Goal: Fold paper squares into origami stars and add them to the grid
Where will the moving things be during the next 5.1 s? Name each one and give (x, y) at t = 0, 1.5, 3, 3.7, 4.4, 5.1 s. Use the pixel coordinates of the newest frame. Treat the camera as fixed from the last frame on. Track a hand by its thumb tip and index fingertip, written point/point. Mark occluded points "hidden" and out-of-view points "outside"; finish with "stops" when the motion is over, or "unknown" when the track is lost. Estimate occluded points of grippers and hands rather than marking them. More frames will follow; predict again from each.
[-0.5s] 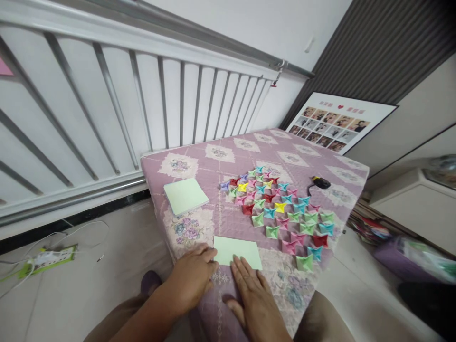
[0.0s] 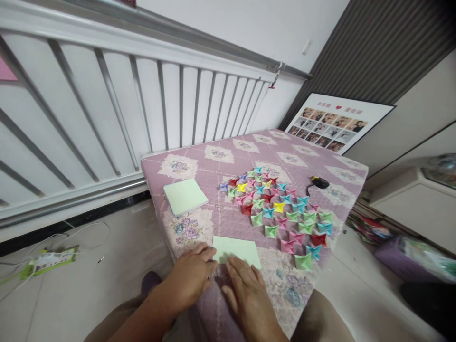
left hand: (208, 280)/(217, 268) (222, 261)/(228, 262) (225, 261)/(222, 268) stops
right hand: (230, 283)/(226, 265) (241, 268)/(233, 265) (249, 264)/(247, 270) (247, 264)/(250, 274) stops

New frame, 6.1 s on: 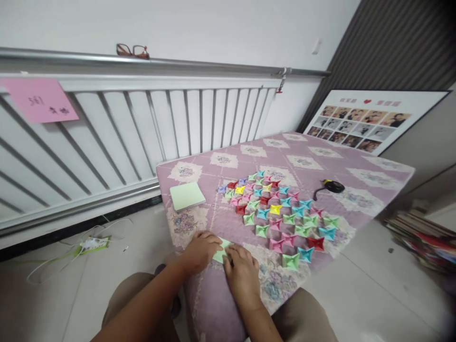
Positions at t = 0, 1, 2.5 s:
left hand: (217, 251)/(224, 252) (215, 263)/(219, 246) (218, 277)/(226, 261)
right hand: (228, 257)/(224, 250) (236, 263)/(233, 257) (229, 272)/(220, 261)

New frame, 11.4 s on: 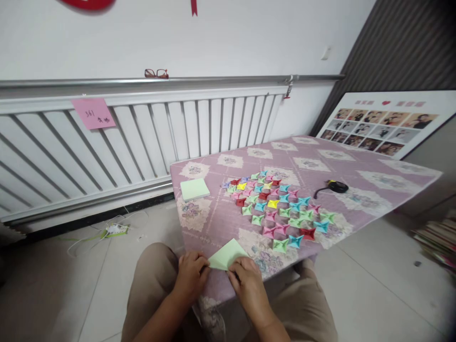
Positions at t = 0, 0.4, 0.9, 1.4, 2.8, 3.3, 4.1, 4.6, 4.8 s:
left hand: (205, 266)/(210, 266) (207, 262)/(207, 266) (207, 257)/(206, 261) (208, 256)/(206, 260) (215, 264)/(221, 258) (217, 269)/(224, 263) (209, 269)/(220, 266) (194, 270)/(207, 264) (193, 271)/(208, 263)
right hand: (231, 271)/(229, 273) (230, 265)/(231, 271) (230, 262)/(232, 271) (230, 261)/(233, 269) (229, 261)/(233, 269) (232, 263)/(234, 267) (228, 279)/(220, 266) (234, 281)/(226, 271) (242, 283)/(234, 273)

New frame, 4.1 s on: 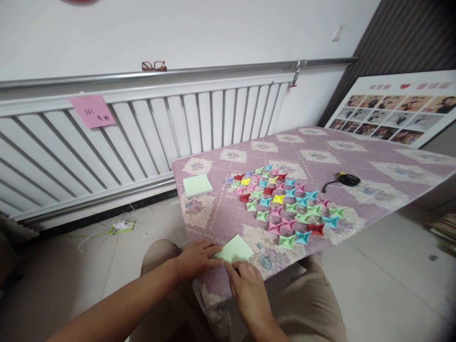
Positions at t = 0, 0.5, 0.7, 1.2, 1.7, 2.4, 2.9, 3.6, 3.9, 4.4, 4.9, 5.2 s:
light green origami paper sheet: (235, 251) (234, 252) (233, 252) (232, 251) (236, 249) (226, 262) (225, 263) (225, 261) (224, 260) (227, 257) stops
left hand: (213, 266)/(225, 263) (199, 267)/(212, 261) (198, 268)/(212, 260) (198, 266)/(212, 261) (196, 268)/(202, 253) (215, 260)/(213, 241) (215, 259)/(213, 241) (208, 251)/(213, 240) (202, 268)/(218, 254) (212, 261)/(214, 264) (215, 255)/(211, 259) (215, 253)/(212, 258)
right hand: (233, 276)/(225, 263) (239, 278)/(231, 268) (248, 281)/(239, 270) (228, 264)/(225, 259) (237, 258)/(236, 264) (238, 260)/(242, 256) (237, 265)/(234, 267) (230, 278)/(227, 273) (231, 277)/(227, 272) (234, 271)/(230, 274) (232, 266)/(234, 275) (233, 265)/(235, 276)

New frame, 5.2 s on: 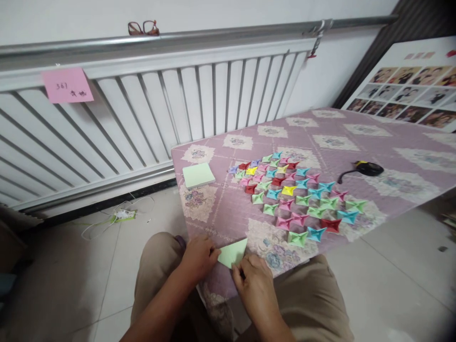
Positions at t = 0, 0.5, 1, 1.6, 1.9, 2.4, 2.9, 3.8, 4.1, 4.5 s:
left hand: (218, 250)/(214, 255) (219, 250)/(213, 253) (219, 249)/(213, 251) (219, 250)/(213, 251) (219, 250)/(213, 251) (218, 250)/(212, 251) (213, 246)/(207, 246) (213, 274)/(224, 261) (209, 271)/(219, 259) (202, 272)/(214, 258)
right hand: (237, 264)/(240, 275) (236, 263)/(240, 273) (236, 263)/(240, 272) (236, 264)/(240, 273) (236, 264)/(239, 268) (232, 266)/(222, 258) (232, 268)/(221, 260) (238, 278)/(226, 268) (246, 284)/(232, 274) (239, 288)/(233, 274)

